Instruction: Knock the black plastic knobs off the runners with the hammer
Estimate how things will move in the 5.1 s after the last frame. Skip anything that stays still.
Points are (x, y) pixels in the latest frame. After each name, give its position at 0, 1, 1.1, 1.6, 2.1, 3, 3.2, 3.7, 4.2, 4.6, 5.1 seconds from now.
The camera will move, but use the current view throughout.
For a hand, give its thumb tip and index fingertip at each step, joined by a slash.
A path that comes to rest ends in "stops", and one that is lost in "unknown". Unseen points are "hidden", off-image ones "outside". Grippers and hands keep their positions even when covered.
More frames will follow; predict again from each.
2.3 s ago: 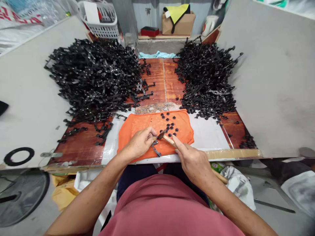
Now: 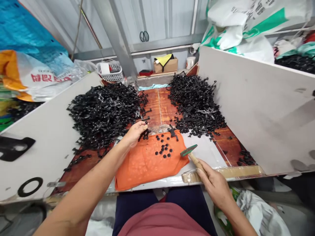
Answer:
green-headed hammer with wooden handle: (196, 161) (180, 130) (182, 136) (169, 155) (184, 161) (192, 171) (192, 171) (186, 168) (171, 153) (164, 156) (164, 155)
black plastic runner with knobs: (145, 133) (145, 159) (147, 159) (159, 172) (169, 172) (148, 152) (148, 152) (149, 153) (149, 152) (149, 154) (147, 157)
left hand: (152, 129)/(150, 128) (147, 153)/(150, 153) (148, 154)/(151, 154) (160, 170)/(164, 174) (172, 192)/(180, 191) (153, 157)/(153, 161) (154, 157)/(153, 162) (153, 156)/(153, 162) (155, 156)/(154, 162) (155, 157)/(155, 160) (142, 164)/(149, 169)
right hand: (201, 171)/(196, 161) (181, 141)/(184, 142) (181, 147)/(183, 148) (163, 168)/(166, 169) (174, 169)/(176, 171) (193, 183)/(192, 182) (193, 183)/(192, 181) (189, 178)/(187, 176) (179, 166)/(174, 151) (175, 166)/(169, 153) (174, 165)/(169, 153)

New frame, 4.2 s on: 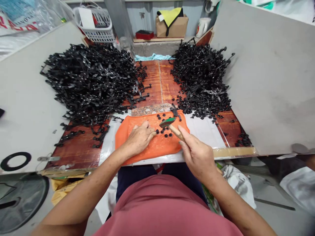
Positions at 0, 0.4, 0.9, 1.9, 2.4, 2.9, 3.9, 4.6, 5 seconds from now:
green-headed hammer with wooden handle: (176, 132) (167, 135) (167, 134) (190, 146) (182, 133) (172, 134) (191, 143) (189, 146) (189, 146)
black plastic runner with knobs: (151, 130) (150, 132) (150, 135) (155, 133) (157, 132) (156, 134) (152, 135) (159, 144) (160, 145)
left hand: (157, 134)/(156, 140) (157, 135)/(157, 138) (144, 142)/(151, 147) (159, 132)/(156, 137) (161, 133)/(156, 137) (160, 133)/(156, 136) (155, 133)/(159, 124) (162, 130)/(162, 134) (163, 130)/(162, 132)
right hand: (184, 145)/(179, 131) (178, 145)/(173, 132) (177, 144)/(172, 132) (197, 156)/(193, 144) (191, 144)/(187, 130) (182, 143)/(177, 131) (198, 154)/(194, 140) (197, 156)/(193, 143) (196, 156)/(192, 143)

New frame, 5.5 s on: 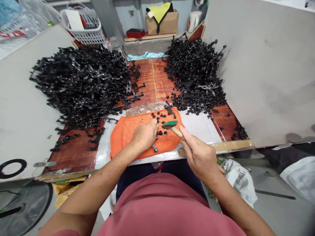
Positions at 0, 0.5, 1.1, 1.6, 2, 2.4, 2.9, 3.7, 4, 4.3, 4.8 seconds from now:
green-headed hammer with wooden handle: (178, 132) (174, 135) (173, 137) (190, 138) (189, 139) (188, 140) (190, 140) (190, 141) (188, 140) (179, 133) (179, 129)
black plastic runner with knobs: (169, 109) (169, 109) (169, 109) (169, 109) (170, 111) (151, 90) (143, 131) (160, 131) stops
left hand: (158, 128)/(157, 129) (157, 129)/(156, 130) (158, 130)/(157, 133) (132, 81)/(134, 79) (172, 112)/(173, 115) (155, 99)/(157, 95) (145, 133)/(143, 137) (164, 130)/(159, 136) (163, 132)/(159, 137) stops
right hand: (187, 145)/(181, 130) (182, 146)/(178, 132) (183, 148)/(178, 134) (197, 147)/(194, 136) (197, 148)/(193, 137) (196, 150)/(193, 139) (196, 149)/(194, 139) (195, 149)/(193, 140) (195, 149)/(192, 138) (190, 143)/(184, 130) (187, 142)/(182, 129)

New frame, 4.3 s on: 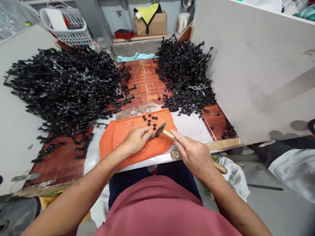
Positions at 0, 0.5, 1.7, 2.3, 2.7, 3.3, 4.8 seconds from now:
green-headed hammer with wooden handle: (170, 135) (170, 132) (173, 145) (172, 150) (185, 142) (182, 141) (171, 125)
black plastic runner with knobs: (152, 136) (153, 136) (156, 146) (157, 146) (150, 135) stops
left hand: (153, 135)/(151, 141) (152, 136)/(150, 141) (156, 140)/(156, 147) (159, 139)/(159, 138) (150, 129)/(150, 130) (151, 130)/(151, 131) (150, 131)/(150, 125)
right hand: (181, 146)/(175, 133) (179, 145)/(173, 131) (164, 156)/(166, 154) (164, 159)/(164, 156) (186, 150)/(184, 151) (185, 150)/(182, 149) (178, 137)/(174, 122)

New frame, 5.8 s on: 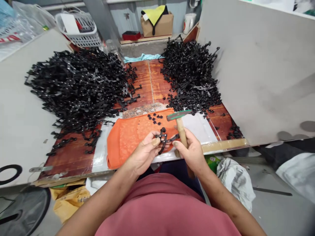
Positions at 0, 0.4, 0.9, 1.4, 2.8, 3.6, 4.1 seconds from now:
green-headed hammer with wooden handle: (182, 133) (178, 128) (185, 132) (188, 141) (186, 142) (184, 133) (175, 128)
black plastic runner with knobs: (163, 139) (166, 148) (153, 134) (155, 127) stops
left hand: (165, 140)/(163, 138) (161, 151)/(162, 138) (153, 139)/(155, 141) (157, 129)/(158, 131) (159, 130)/(159, 131) stops
right hand: (175, 143)/(176, 134) (174, 137)/(175, 141) (183, 140)/(179, 137) (187, 151)/(189, 156) (187, 152)/(188, 156) (190, 143)/(186, 137) (186, 140)/(181, 127)

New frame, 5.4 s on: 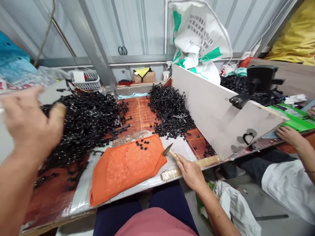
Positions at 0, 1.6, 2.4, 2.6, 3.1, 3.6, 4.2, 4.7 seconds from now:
green-headed hammer with wooden handle: (174, 156) hidden (176, 160) (175, 161) (173, 162) (174, 162) (179, 163) (179, 164)
black plastic runner with knobs: hidden hidden hidden hidden (171, 117) (163, 120) (119, 155) (130, 150)
left hand: (79, 115)/(71, 102) (126, 166)/(131, 164) (129, 150)/(133, 150) (158, 131)/(160, 134) (172, 123)/(174, 124) (168, 118)/(166, 119) (122, 147)/(120, 157) (134, 144)/(132, 151)

